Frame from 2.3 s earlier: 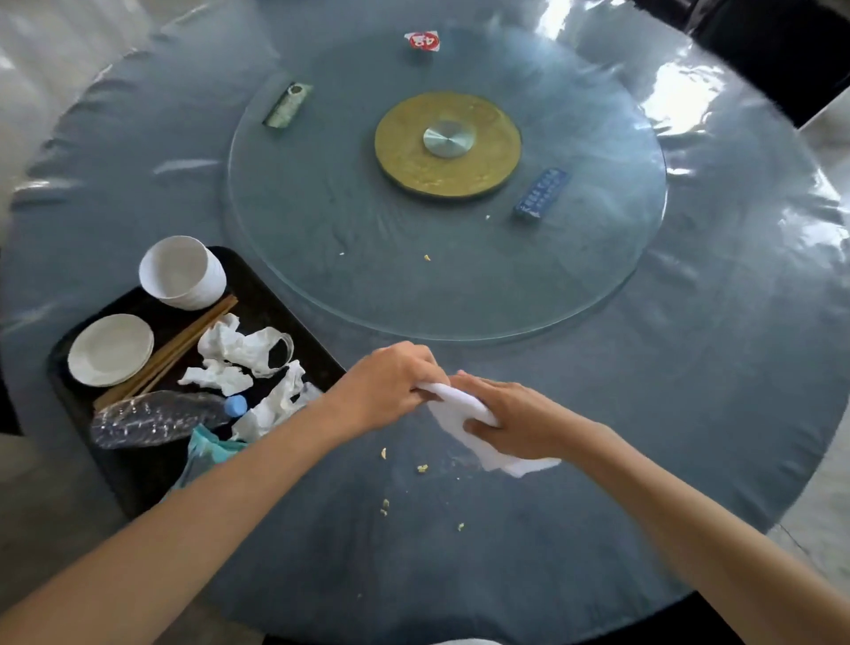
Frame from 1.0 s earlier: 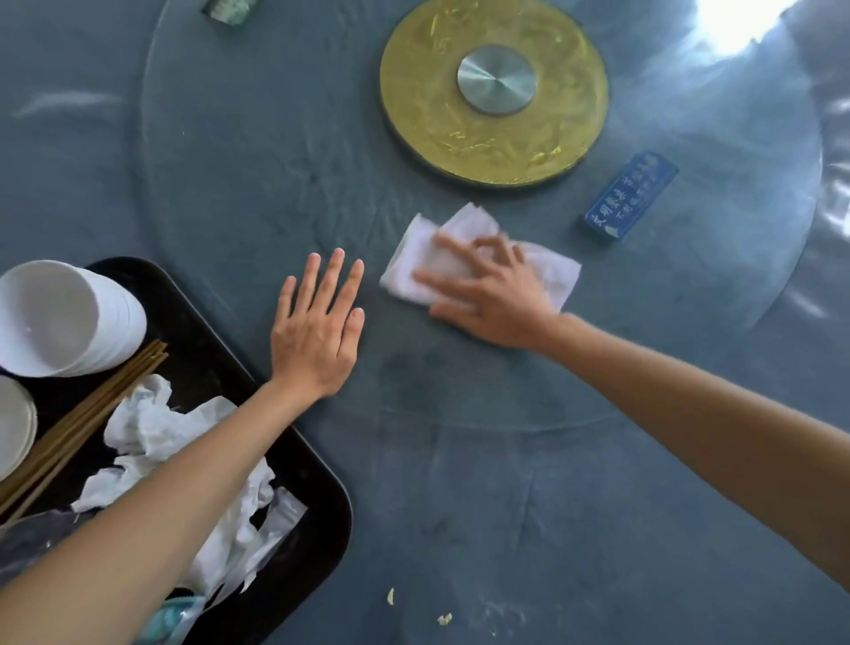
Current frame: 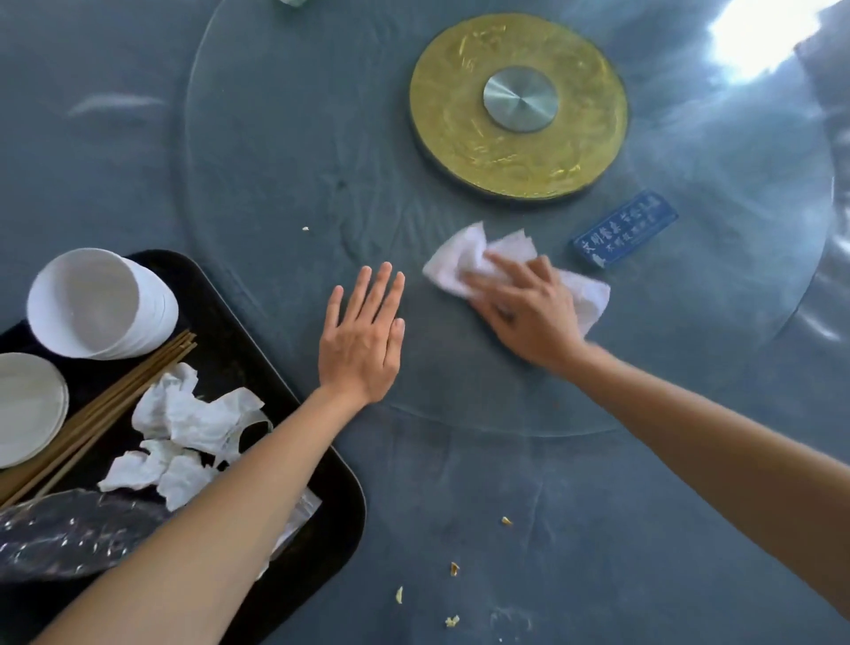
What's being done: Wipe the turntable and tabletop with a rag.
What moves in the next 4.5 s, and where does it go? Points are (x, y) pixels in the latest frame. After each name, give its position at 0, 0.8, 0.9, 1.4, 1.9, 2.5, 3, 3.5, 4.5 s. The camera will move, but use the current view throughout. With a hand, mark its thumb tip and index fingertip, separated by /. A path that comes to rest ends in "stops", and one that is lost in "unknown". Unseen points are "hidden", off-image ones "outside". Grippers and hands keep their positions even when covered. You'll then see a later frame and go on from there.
white cloth rag: (515, 275) (499, 253) (467, 341) (585, 180) (472, 376) (443, 398) (519, 245) (554, 175) (466, 365)
left hand: (393, 321)/(393, 278) (385, 297)/(384, 255) (372, 290)/(374, 248) (404, 304)/(394, 263) (342, 253)/(329, 218) (351, 266)/(350, 229) (398, 309)/(384, 265) (416, 308)/(401, 265) (381, 282)/(376, 241)
right hand: (480, 295)/(467, 275) (470, 262)/(454, 252) (448, 360)/(419, 359) (575, 160)/(569, 151) (454, 400)/(430, 405) (434, 418)/(399, 426) (500, 248)/(484, 236) (535, 167)/(527, 159) (465, 389)/(418, 379)

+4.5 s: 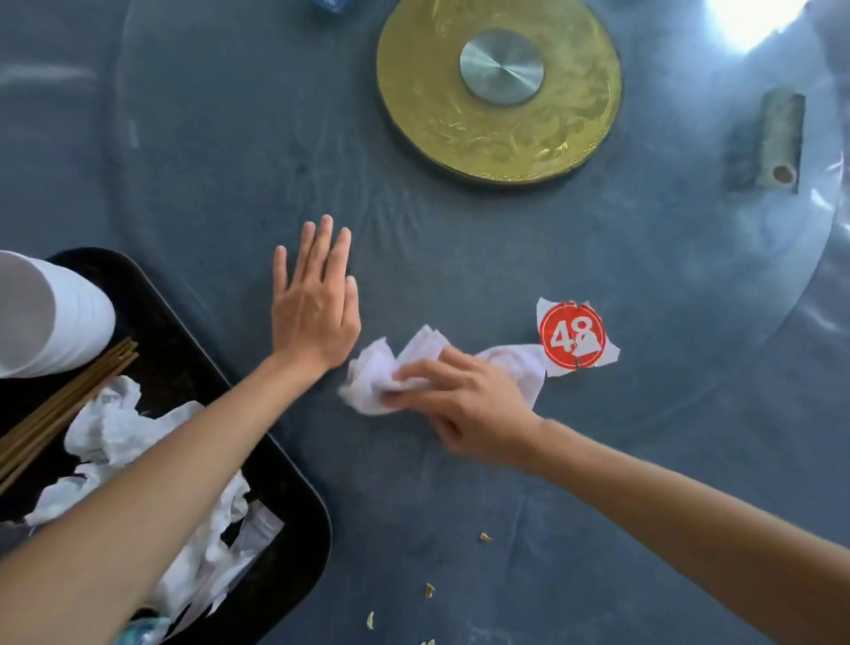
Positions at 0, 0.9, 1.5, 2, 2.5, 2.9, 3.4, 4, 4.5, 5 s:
white cloth rag: (438, 372) (463, 358) (500, 422) (581, 213) (583, 205) (496, 371) (682, 165) (577, 326) (619, 347) (577, 493)
left hand: (344, 281)/(339, 234) (306, 250)/(316, 213) (399, 286)/(397, 236) (423, 269)/(404, 221) (373, 246)/(366, 208) (392, 271)/(399, 227) (408, 307)/(402, 262) (400, 323)/(388, 275) (407, 355)/(412, 306) (378, 387)/(365, 332)
right hand: (438, 399)/(386, 389) (474, 361)/(433, 364) (507, 435)/(459, 441) (551, 213)/(565, 173) (581, 208)/(576, 180) (485, 390)/(450, 368) (676, 163)/(672, 133) (602, 353)/(588, 327) (619, 362)/(595, 335) (594, 513)/(588, 481)

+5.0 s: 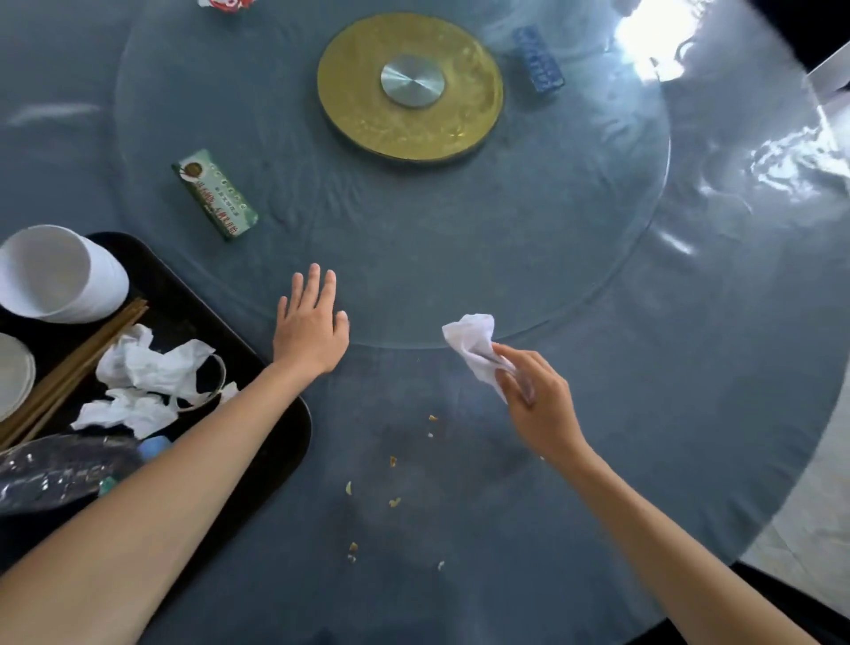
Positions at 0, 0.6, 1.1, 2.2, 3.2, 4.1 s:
white cloth rag: (489, 362) (419, 489) (412, 436) (431, 531) (544, 584) (543, 601)
left hand: (338, 312)/(325, 273) (337, 390)/(350, 346) (311, 478)/(304, 425) (310, 600)/(318, 550) (493, 630)/(485, 554) outside
right hand: (503, 375)/(495, 350) (412, 501)/(380, 490) (409, 459)/(376, 432) (431, 555)/(410, 528) (523, 617)/(524, 569) outside

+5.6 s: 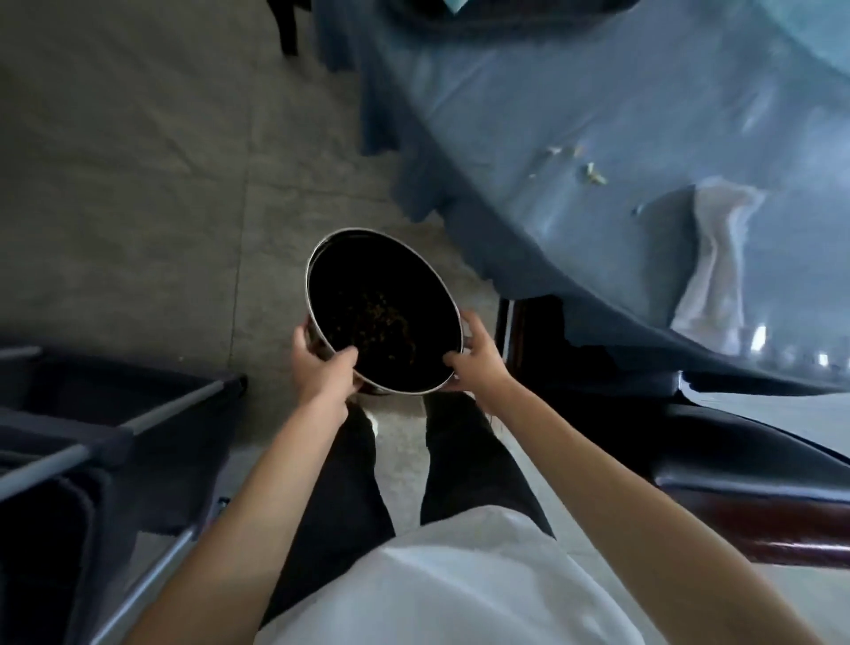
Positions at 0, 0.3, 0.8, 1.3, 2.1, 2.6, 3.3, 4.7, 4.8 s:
white cloth rag: (717, 266) (717, 266) (714, 255) (674, 176) (625, 121) (508, 257) (829, 231) (431, 295) (421, 301)
round black trash bin with metal rim: (384, 313) (424, 286) (454, 276) (462, 266) (462, 262) (462, 268) (507, 293) (382, 297) (374, 300)
left hand: (353, 356)/(314, 318) (396, 325)/(351, 285) (429, 313)/(379, 276) (436, 295)/(391, 259) (430, 292)/(388, 253) (435, 285)/(393, 246) (480, 305)/(439, 260) (367, 328)/(341, 305) (363, 322)/(338, 308)
right hand: (450, 364)/(448, 313) (555, 264)/(554, 250) (704, 262)/(725, 233) (664, 179)/(665, 145) (634, 128)/(621, 94) (511, 253)/(489, 238) (831, 239)/(849, 203) (440, 294)/(427, 273) (428, 300)/(417, 282)

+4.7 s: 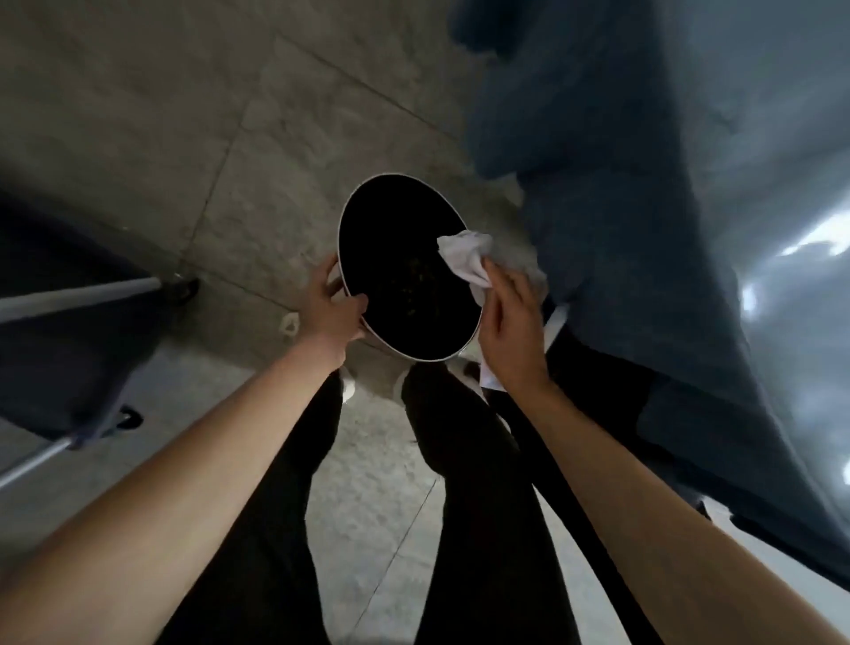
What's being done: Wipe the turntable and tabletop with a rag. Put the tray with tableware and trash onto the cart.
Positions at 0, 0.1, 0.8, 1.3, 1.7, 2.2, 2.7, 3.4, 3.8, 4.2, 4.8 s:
white cloth rag: (481, 293) (458, 290) (413, 284) (397, 323) (321, 480) hidden hidden hidden hidden hidden hidden
round black trash bin with metal rim: (409, 267) (398, 264) (376, 279) (367, 262) stops
left hand: (370, 300)/(346, 254) (367, 286)/(339, 252) (337, 302)/(331, 268) (388, 300)/(403, 312) (374, 446)/(397, 378) unknown
right hand: (494, 295)/(487, 258) (468, 292)/(462, 260) (418, 281)/(417, 260) (403, 312)/(405, 277) (318, 504)/(430, 319) unknown

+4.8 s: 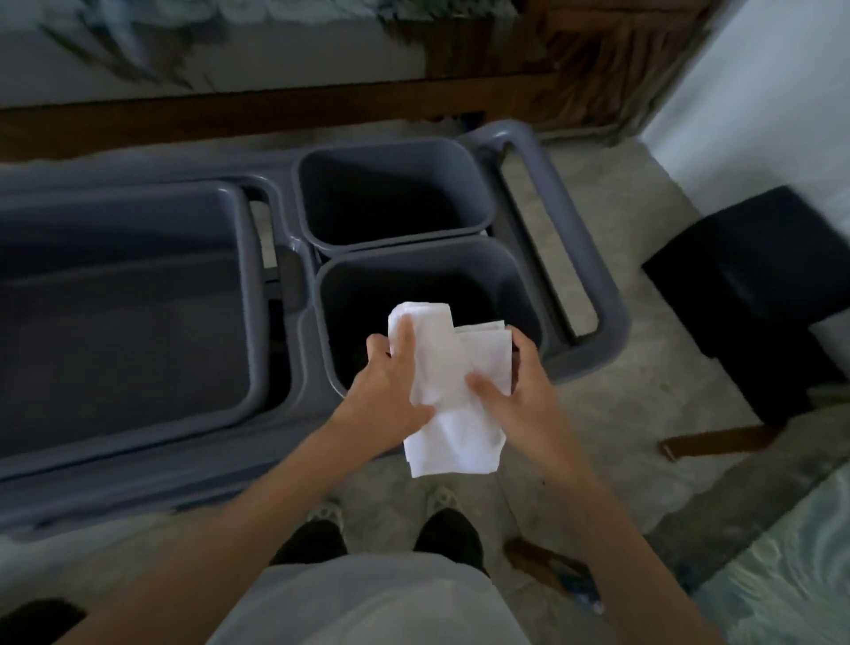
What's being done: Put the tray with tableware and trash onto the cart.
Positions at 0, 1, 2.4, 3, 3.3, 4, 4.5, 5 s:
white cloth rag: (452, 388) (441, 405) hidden hidden hidden hidden hidden hidden
left hand: (433, 408)/(408, 315) (439, 426)/(426, 387) unknown
right hand: (467, 372)/(505, 327) (458, 435)/(453, 380) unknown

